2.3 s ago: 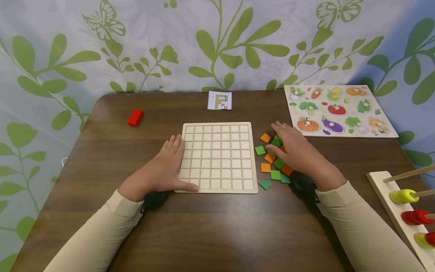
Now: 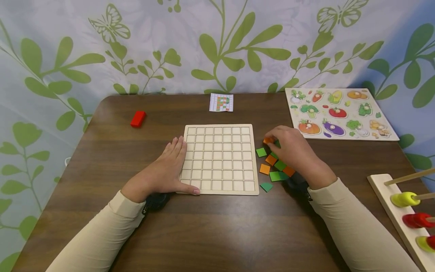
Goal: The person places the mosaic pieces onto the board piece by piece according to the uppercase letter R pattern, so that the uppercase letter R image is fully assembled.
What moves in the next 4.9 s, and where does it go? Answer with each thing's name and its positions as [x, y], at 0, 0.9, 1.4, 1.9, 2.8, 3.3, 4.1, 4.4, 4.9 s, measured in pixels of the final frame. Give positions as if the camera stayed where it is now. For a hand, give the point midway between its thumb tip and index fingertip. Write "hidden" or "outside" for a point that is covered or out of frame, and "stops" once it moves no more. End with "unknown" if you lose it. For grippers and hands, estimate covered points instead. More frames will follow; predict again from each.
orange square tile: [268, 141] [229, 135] [213, 137] [208, 138] stops
right hand: [270, 143] [230, 138] [215, 139] [211, 140] [215, 137] [243, 135] [272, 137] [270, 139] [268, 143]

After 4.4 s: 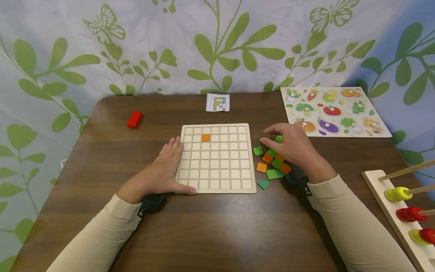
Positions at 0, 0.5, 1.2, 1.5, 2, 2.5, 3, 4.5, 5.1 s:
right hand: [267, 138] [264, 141] [262, 147] [261, 148] [261, 151] [260, 153] [260, 153] [260, 152] [256, 148]

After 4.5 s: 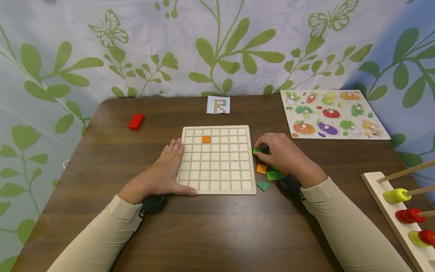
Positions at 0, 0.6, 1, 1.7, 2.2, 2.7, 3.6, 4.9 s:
light green square tile: [257, 150] [253, 147] [245, 145] [225, 142] [217, 139] stops
right hand: [260, 153] [256, 149] [249, 147] [228, 144] [219, 141] [216, 141] [218, 141] [250, 141]

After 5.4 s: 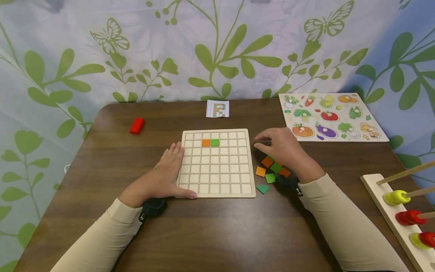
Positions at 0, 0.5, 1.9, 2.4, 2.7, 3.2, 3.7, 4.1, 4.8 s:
right hand: [258, 145] [263, 149] [260, 165] [258, 170] [257, 173] [257, 174] [259, 174] stops

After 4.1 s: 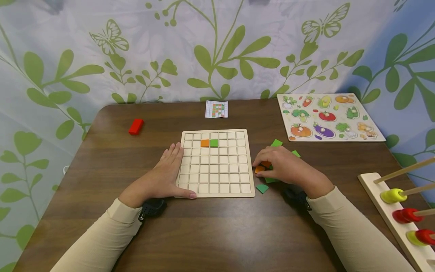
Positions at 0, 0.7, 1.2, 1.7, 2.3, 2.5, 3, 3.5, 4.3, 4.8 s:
orange square tile: [260, 169] [259, 168] [257, 165] [255, 158] [244, 154] [240, 152] [231, 146] [225, 145] stops
right hand: [259, 173] [259, 171] [257, 168] [256, 160] [245, 157] [242, 155] [230, 149] [225, 145] stops

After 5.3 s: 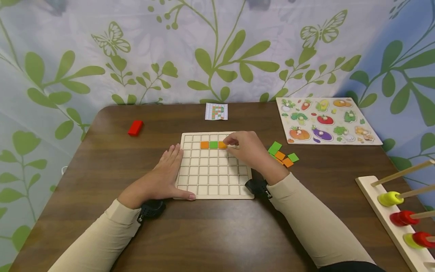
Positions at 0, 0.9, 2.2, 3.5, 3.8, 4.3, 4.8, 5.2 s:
right hand: [228, 147] [261, 147] [279, 145] [266, 163] [261, 169] [260, 183] [263, 190] [262, 190]

